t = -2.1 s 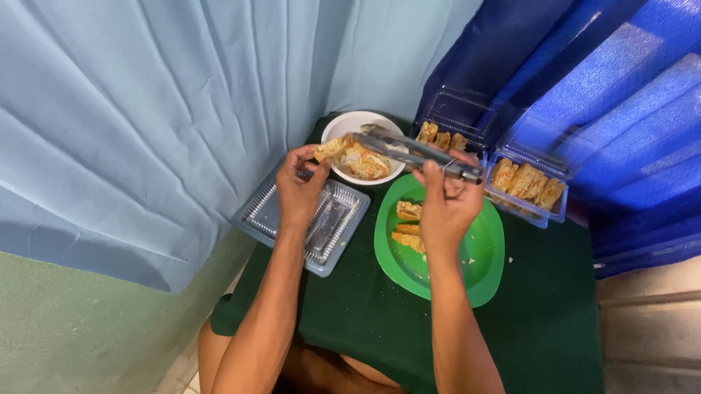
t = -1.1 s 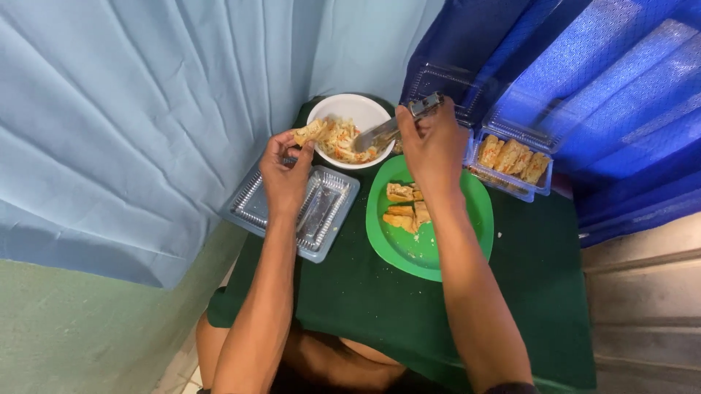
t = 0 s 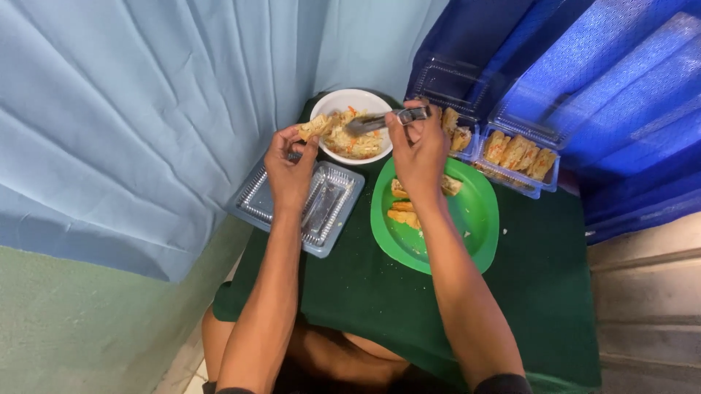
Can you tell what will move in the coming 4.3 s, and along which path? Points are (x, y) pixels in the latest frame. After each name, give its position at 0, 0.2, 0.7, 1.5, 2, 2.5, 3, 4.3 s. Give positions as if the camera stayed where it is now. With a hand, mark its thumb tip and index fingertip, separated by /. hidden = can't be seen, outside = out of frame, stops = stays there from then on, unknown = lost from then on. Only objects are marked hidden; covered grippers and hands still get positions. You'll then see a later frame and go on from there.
metal tongs: (387, 120) (398, 123) (383, 133) (415, 129) (402, 129) (408, 122) (403, 131) (410, 129)
right hand: (387, 112)/(402, 106) (401, 115)/(416, 111) (385, 129)/(398, 120) (434, 127)/(445, 123) (431, 128)/(441, 119) (438, 128)/(451, 120) (410, 130)/(427, 121) (441, 128)/(451, 121)

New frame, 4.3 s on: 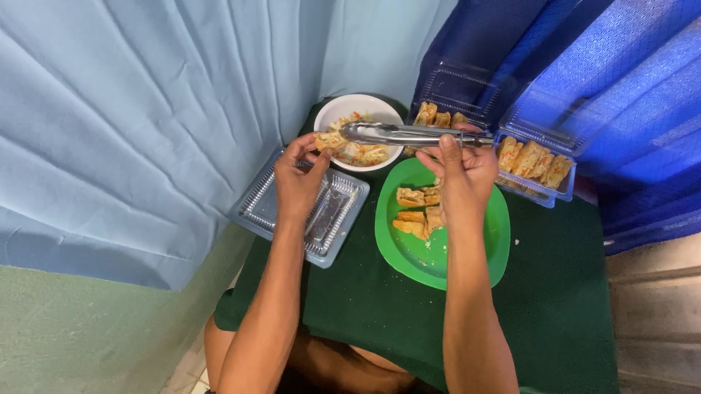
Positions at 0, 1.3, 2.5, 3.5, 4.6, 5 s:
metal tongs: (416, 136) (416, 138) (375, 129) (391, 114) (398, 109) (397, 104)
fried tofu piece: (331, 140) (335, 145) (323, 132) stops
left hand: (332, 150)/(320, 136) (334, 154)/(325, 139) (321, 142)/(308, 132) stops
right hand: (448, 135)/(459, 128) (439, 139)/(454, 127) (376, 128)/(390, 112) (393, 115)/(409, 99) (410, 104)/(424, 94) (424, 96)/(439, 89)

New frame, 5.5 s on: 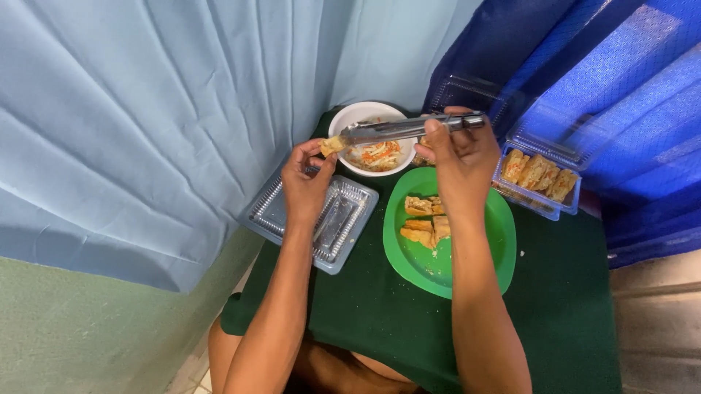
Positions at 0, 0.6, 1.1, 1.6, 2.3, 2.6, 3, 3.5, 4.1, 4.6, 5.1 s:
metal tongs: (412, 128) (418, 148) (432, 141) (420, 148) (429, 143) (422, 144) (424, 147) (425, 147) (412, 141) (419, 144) (420, 146)
right hand: (433, 121)/(450, 111) (429, 148)/(446, 138) (459, 141)/(470, 134) (433, 147)/(451, 138) (463, 142)/(474, 135) (455, 144)/(469, 134) (434, 145)/(452, 134) (439, 143)/(454, 136) (444, 142)/(457, 133) stops

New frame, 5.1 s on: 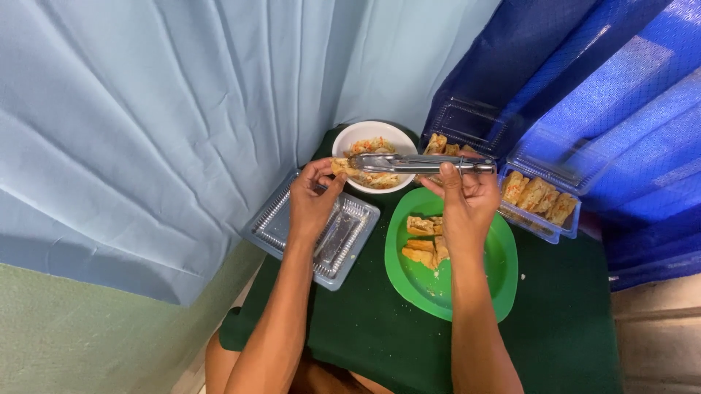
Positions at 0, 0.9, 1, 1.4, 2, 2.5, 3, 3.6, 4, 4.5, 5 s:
metal tongs: (422, 164) (441, 169) (439, 169) (454, 166) (444, 165) (425, 164) (427, 162) (431, 164) (431, 162) (418, 168) (425, 165)
right hand: (449, 163)/(461, 155) (458, 167)/(471, 161) (452, 164)/(465, 165) (475, 163)/(488, 161) (481, 165)/(482, 171) (462, 161)/(464, 161) (459, 163)/(471, 154) (462, 165)/(475, 156) (465, 165)/(477, 159) (453, 163)/(457, 165) (467, 162)/(465, 172)

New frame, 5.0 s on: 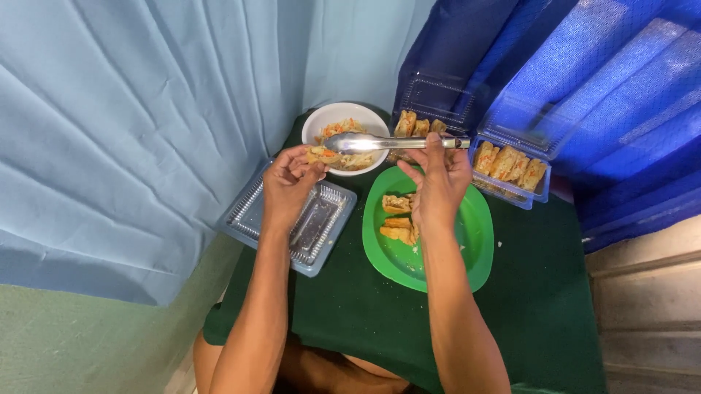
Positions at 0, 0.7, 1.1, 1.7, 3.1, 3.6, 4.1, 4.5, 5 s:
metal tongs: (394, 142) (410, 133) (370, 123) (397, 107) (393, 102) (388, 113) (385, 120) (400, 106) (382, 116)
fried tofu piece: (322, 155) (311, 147) (308, 146) stops
left hand: (320, 167)/(311, 148) (311, 160)/(299, 145) (307, 159)/(294, 146) (306, 158)/(292, 144) (303, 159)/(291, 144) (304, 158)/(291, 143) (305, 158)/(291, 143) stops
right hand: (435, 135)/(435, 146) (421, 129)/(441, 120) (383, 114)/(396, 105) (415, 96)/(429, 93) (413, 83)/(426, 82) (404, 98)/(418, 101) (401, 109)/(412, 113) (433, 93)/(439, 91) (415, 102)/(421, 95)

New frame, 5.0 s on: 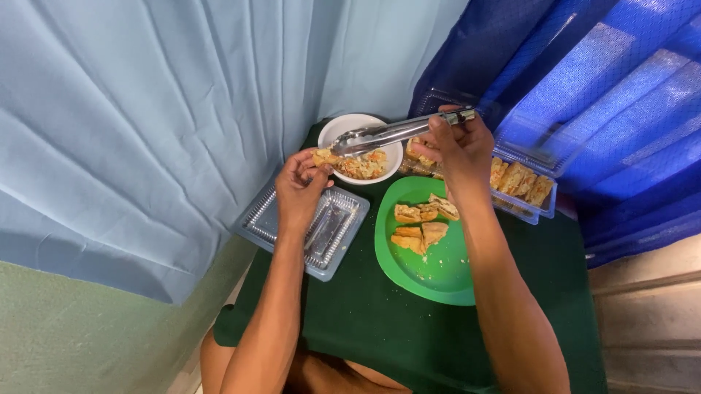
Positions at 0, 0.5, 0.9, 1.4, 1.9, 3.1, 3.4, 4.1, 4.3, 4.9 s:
metal tongs: (403, 129) (400, 130) (414, 120) (409, 132) (408, 128) (403, 128) (410, 127) (405, 132) (396, 131) (417, 135)
right hand: (437, 118)/(441, 112) (432, 117)/(435, 116) (452, 107)/(456, 103) (421, 122)/(437, 118) (420, 119)/(430, 117) (408, 120)/(422, 110) (421, 116)/(434, 110) (420, 123)/(433, 123) (406, 124)/(420, 122) (446, 132)/(454, 129)

